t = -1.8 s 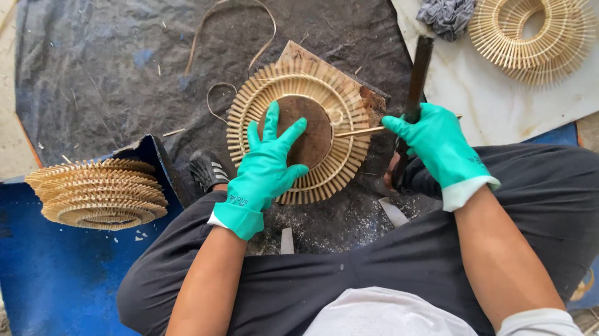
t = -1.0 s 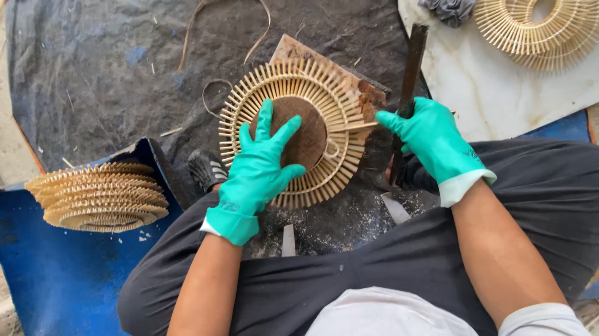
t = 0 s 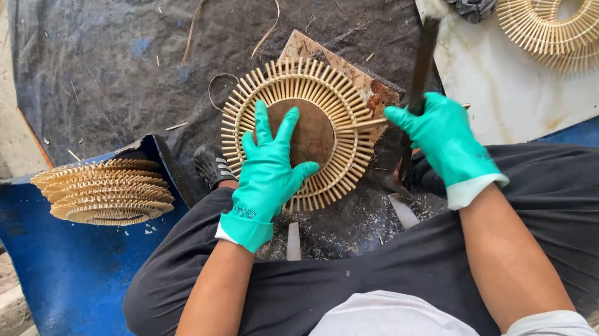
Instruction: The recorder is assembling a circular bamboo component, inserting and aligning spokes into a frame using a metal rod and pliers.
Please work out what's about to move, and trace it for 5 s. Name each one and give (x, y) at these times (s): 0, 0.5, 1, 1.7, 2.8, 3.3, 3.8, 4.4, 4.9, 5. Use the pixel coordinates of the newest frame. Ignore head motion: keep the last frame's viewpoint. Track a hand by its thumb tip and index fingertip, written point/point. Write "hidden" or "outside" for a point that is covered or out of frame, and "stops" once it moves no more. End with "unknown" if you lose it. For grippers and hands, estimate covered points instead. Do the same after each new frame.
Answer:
round bamboo spoke frame with wooden center disc: (298, 134) (300, 136) (311, 147) (317, 151) (304, 144) (306, 142) (309, 139) stops
long dark metal bar: (416, 101) (450, 97) (417, 102) hidden (371, 115) stops
thin flat bamboo stick: (387, 120) (403, 89) (357, 76) stops
left hand: (315, 172)/(293, 113) (267, 140)/(242, 107) (249, 151)/(245, 148) (310, 144)/(274, 96) (268, 141)/(230, 114) (287, 151)/(239, 115) (288, 150)/(230, 113) (299, 150)/(252, 101) (286, 143)/(248, 110) (291, 149)/(244, 109)
right hand: (388, 114)/(405, 118) (423, 88)/(425, 100) (393, 105)/(398, 112) (330, 96)/(350, 97) (338, 101)/(357, 111) (339, 89)/(361, 95) (356, 125)/(381, 135) (329, 84)/(350, 88) (355, 71)/(378, 88) (354, 100)/(378, 112)

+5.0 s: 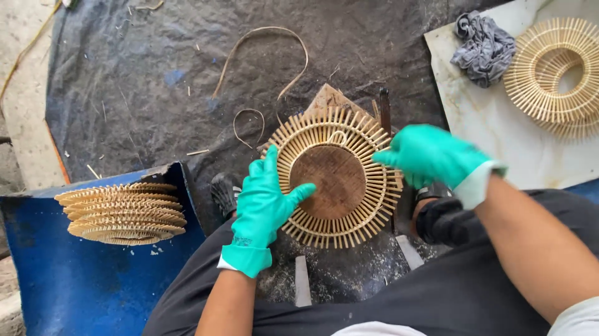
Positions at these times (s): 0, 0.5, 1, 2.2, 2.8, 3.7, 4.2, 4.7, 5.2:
round bamboo spoke frame with wooden center disc: (328, 178) (334, 174) (324, 179) (317, 172) (333, 179) (332, 196) (318, 198) (312, 188) (321, 166)
long dark metal bar: (390, 159) (390, 159) (390, 159) (390, 159) (390, 159) (390, 159) (374, 163) (397, 171) outside
left hand: (310, 190)/(267, 146) (309, 189)/(265, 150) (306, 194)/(249, 154) (299, 188)/(244, 150) (253, 193)/(282, 190) (331, 194)/(318, 169) (343, 210)/(316, 161) (323, 219)/(333, 166) (347, 189)/(301, 146)
right hand: (377, 149)/(399, 161) (381, 164)/(405, 173) (372, 180)/(398, 177) (360, 150)/(381, 160) (356, 149)/(369, 145) (398, 165)/(396, 175) (373, 195)/(369, 201) (397, 186)/(388, 195) outside/(572, 212)

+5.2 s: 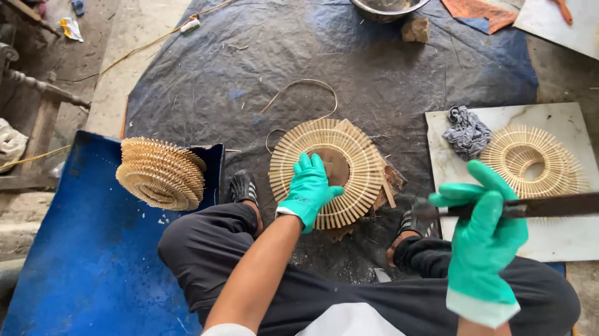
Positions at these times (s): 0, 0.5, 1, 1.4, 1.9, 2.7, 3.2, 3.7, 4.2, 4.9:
round bamboo spoke frame with wooden center disc: (326, 173) (328, 174) (331, 171) (331, 165) (331, 163) (334, 166) (330, 167) (333, 166) (334, 167) (338, 163)
long dark metal bar: (524, 207) (400, 192) (391, 180) (388, 181) (421, 204) (410, 240) (406, 241) (405, 248) (407, 248) (409, 241)
left hand: (340, 196)/(315, 154) (338, 200)/(323, 156) (344, 194)/(331, 155) (346, 186)/(327, 148) (342, 185)/(329, 146) (339, 190)/(334, 149) (335, 192)/(339, 153) (349, 190)/(341, 153) (345, 194)/(345, 158) (348, 191)/(348, 162)
right hand: (480, 195)/(468, 170) (388, 177)/(387, 183) (377, 167)/(377, 168) (376, 165)/(375, 167) (431, 186)/(424, 179) (406, 217)/(404, 205) (401, 219)/(399, 208) (404, 223)/(399, 215) (403, 222)/(398, 214) (408, 219)/(403, 210)

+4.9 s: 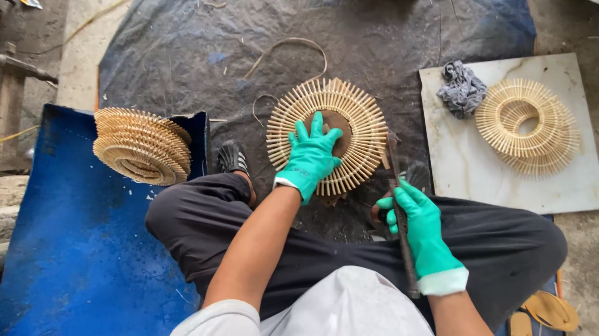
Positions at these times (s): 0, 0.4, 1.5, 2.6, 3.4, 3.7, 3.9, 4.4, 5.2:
long dark metal bar: (402, 215) (401, 218) (401, 221) (403, 227) (401, 222) (396, 217) (396, 217) (398, 216) (402, 213)
left hand: (339, 166)/(338, 134) (337, 160)/(311, 123) (337, 161)/(314, 120) (336, 160)/(317, 120) (334, 162)/(319, 121) (334, 162)/(321, 125) (333, 160)/(322, 125) (331, 164)/(325, 127) (325, 165)/(317, 118)

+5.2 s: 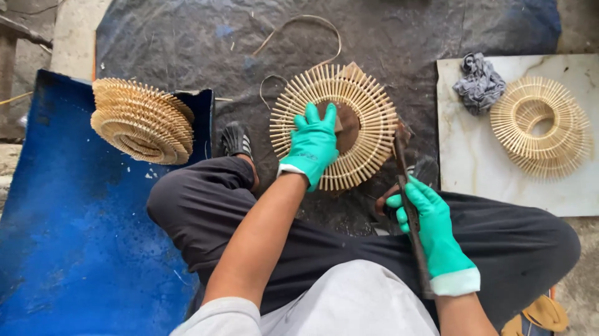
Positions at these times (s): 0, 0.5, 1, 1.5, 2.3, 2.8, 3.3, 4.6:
long dark metal bar: (413, 213) (408, 214) (409, 221) (408, 212) (407, 210) (408, 208) (404, 205) (402, 213)
left hand: (334, 157)/(331, 107) (341, 151)/(333, 105) (339, 151)/(331, 106) (337, 151)/(333, 105) (340, 145)/(331, 103) (335, 147)/(335, 102) (337, 147)/(338, 107) (338, 142)/(322, 99)

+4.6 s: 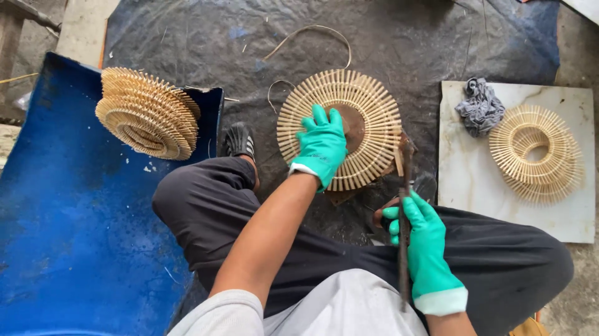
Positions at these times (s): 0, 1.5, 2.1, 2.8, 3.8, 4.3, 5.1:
left hand: (345, 149)/(333, 106) (347, 152)/(343, 112) (341, 151)/(348, 115) (336, 153)/(349, 117) (341, 149)/(338, 108) (336, 140)/(341, 110) (336, 145)/(345, 109)

